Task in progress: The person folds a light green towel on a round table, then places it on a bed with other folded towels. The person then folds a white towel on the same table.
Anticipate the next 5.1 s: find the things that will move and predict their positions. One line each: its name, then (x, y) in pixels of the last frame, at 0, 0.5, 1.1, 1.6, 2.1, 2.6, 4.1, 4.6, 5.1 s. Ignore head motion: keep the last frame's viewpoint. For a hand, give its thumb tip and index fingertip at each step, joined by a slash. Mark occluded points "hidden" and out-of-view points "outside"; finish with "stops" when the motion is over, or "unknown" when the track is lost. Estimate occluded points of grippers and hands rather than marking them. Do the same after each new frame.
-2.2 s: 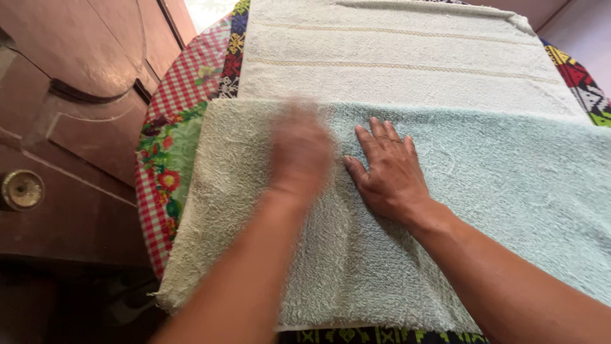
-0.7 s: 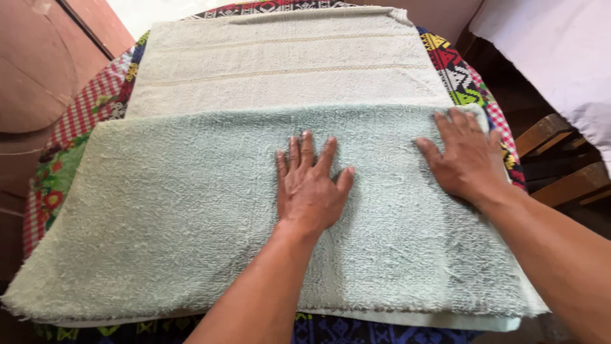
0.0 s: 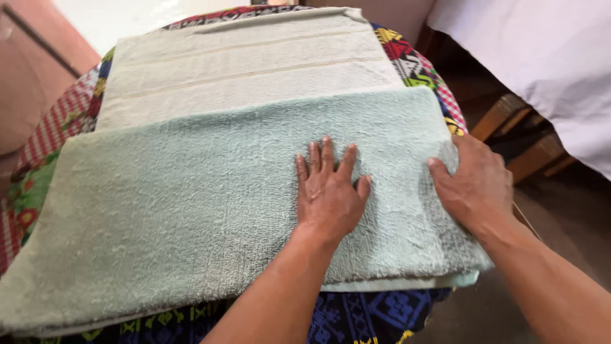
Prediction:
light green towel: (253, 203) (243, 205) (240, 193) (231, 192) (226, 189) (229, 186) (203, 202) (204, 203) (204, 196)
left hand: (365, 177)/(348, 143) (457, 246)/(441, 187) (435, 197)/(421, 202) (446, 247)/(442, 223) (447, 270)/(442, 232) (408, 184)/(404, 188) (323, 163)/(320, 162) (207, 194)/(206, 186) (126, 171)/(121, 158)
right hand: (430, 160)/(455, 138) (477, 198)/(491, 202) (512, 233)/(502, 239) (486, 257)/(474, 257) (516, 245)/(514, 240) (488, 255)/(480, 254) (322, 215)/(330, 198) (321, 203)/(341, 179) (303, 180)/(326, 181)

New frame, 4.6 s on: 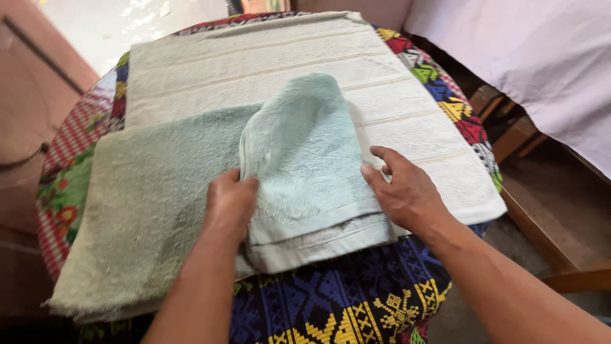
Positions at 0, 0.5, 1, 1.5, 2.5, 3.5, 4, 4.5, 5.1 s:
light green towel: (234, 196) (222, 194) (216, 198) (205, 202) (194, 203) (207, 201) (204, 196) (178, 204) (180, 196)
left hand: (260, 172)/(252, 169) (185, 155)/(176, 145) (178, 191)/(165, 192) (151, 193)/(141, 205) (157, 129)/(156, 131) (153, 139)/(112, 142) (91, 157)/(80, 165) (77, 225)/(84, 233) (79, 247)/(55, 255)
right hand: (366, 171)/(377, 152) (345, 154)/(360, 158) (290, 160)/(308, 166) (267, 165)/(302, 131) (182, 123)/(189, 98) (210, 136)/(219, 107) (182, 181)/(195, 142) (171, 202)/(182, 164) (185, 203)/(195, 167)

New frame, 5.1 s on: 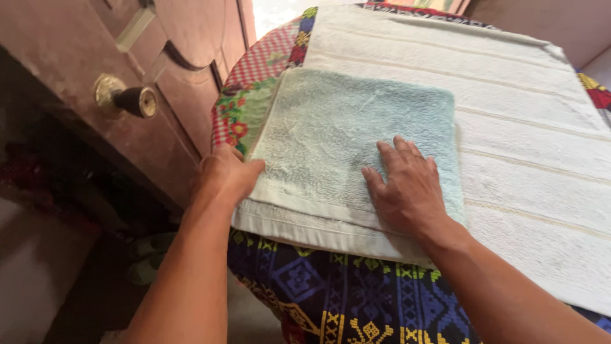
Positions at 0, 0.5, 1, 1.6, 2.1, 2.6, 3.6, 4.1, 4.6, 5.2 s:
light green towel: (353, 162) (358, 165) (363, 163) (365, 167) (371, 168) (441, 169) (465, 180) (476, 138) (490, 142) (489, 153)
left hand: (265, 162)/(238, 159) (293, 122)/(260, 127) (302, 124)/(283, 110) (299, 127)/(270, 113) (307, 120)/(285, 110) (381, 131)/(347, 127) (413, 114)/(372, 126) (413, 59)/(386, 50) (424, 156)/(387, 143) (449, 149)/(432, 120)
right hand: (368, 171)/(384, 144) (434, 144)/(449, 162) (430, 137)/(436, 146) (432, 144)/(442, 147) (455, 144)/(458, 141) (547, 170)/(526, 188) (558, 146)/(546, 167) (579, 100)/(582, 110) (563, 179)/(548, 191) (555, 166)/(584, 146)

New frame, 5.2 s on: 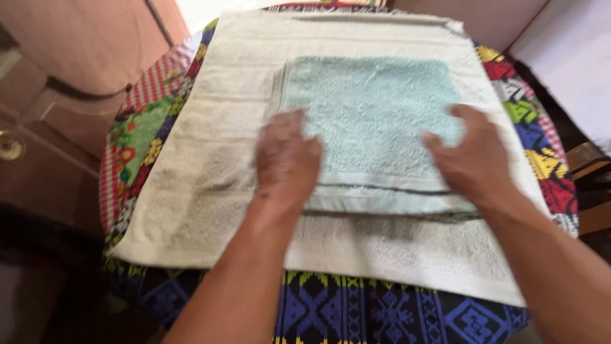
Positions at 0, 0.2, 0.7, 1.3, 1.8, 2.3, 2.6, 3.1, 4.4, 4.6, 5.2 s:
left hand: (315, 139)/(297, 110) (359, 142)/(342, 112) (313, 112)/(293, 99) (305, 59)/(291, 54) (283, 50)/(268, 51) (295, 68)/(272, 66) (276, 63)/(274, 78) (331, 114)/(315, 89) (391, 165)/(378, 128) (406, 150)/(393, 116) (410, 147)/(386, 112)
right hand: (424, 136)/(452, 110) (380, 144)/(397, 115) (389, 150)/(411, 122) (341, 116)/(358, 92) (344, 115)/(358, 93) (344, 117)/(359, 94) (345, 116)/(362, 92) (394, 128)/(419, 104) (437, 151)/(462, 127) (423, 132)/(435, 110) (402, 97)/(410, 70)

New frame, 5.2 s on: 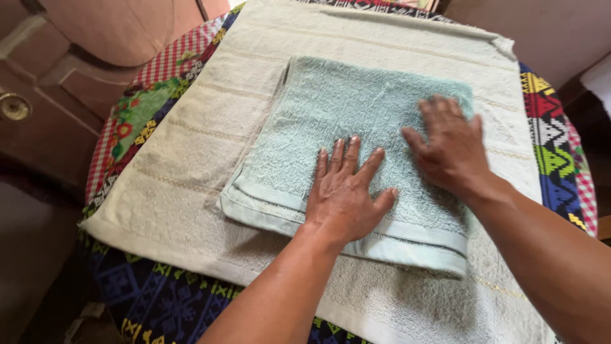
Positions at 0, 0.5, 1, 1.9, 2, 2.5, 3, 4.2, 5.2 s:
light green towel: (361, 161) (361, 161) (370, 160) (389, 161) (383, 162) (369, 154) (374, 161) (392, 208) (382, 193)
left hand: (394, 192)/(379, 146) (393, 197)/(378, 153) (392, 188)/(374, 153) (446, 166)/(399, 145) (454, 173)/(407, 147) (447, 176)/(405, 149) (441, 118)/(391, 120) (327, 206)/(279, 242) (268, 196)/(214, 216)
right hand: (405, 132)/(423, 103) (446, 147)/(473, 135) (458, 177)/(464, 189) (462, 180)/(457, 192) (462, 180)/(459, 194) (479, 92)/(462, 110) (431, 87)/(422, 95) (425, 213)/(385, 163) (382, 166)/(372, 147)

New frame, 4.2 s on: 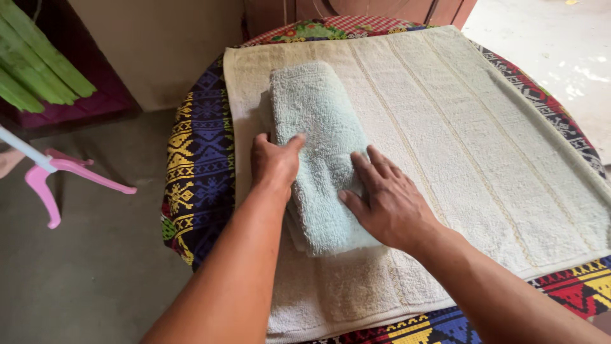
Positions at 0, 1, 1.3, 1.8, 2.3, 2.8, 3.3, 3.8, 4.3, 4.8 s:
light green towel: (320, 158) (328, 149) (322, 146) (322, 146) (327, 157) (326, 152) (330, 161) (324, 161) (357, 160) (363, 172)
left hand: (303, 136)/(271, 135) (296, 118)/(265, 98) (356, 117)/(361, 98) (342, 101)/(341, 81) (299, 126)/(261, 104) (370, 208)/(338, 144) (357, 244)/(342, 172) (350, 218)/(334, 163) (251, 134)/(293, 139) (280, 171)/(248, 143)
right hand: (341, 192)/(358, 150) (358, 153)/(380, 153) (329, 161)/(357, 127) (340, 183)/(365, 152) (369, 168)/(392, 179) (367, 164)/(349, 181) (385, 160)/(355, 173) (380, 178)/(347, 181) (450, 168)/(413, 168) (460, 174)/(464, 174)

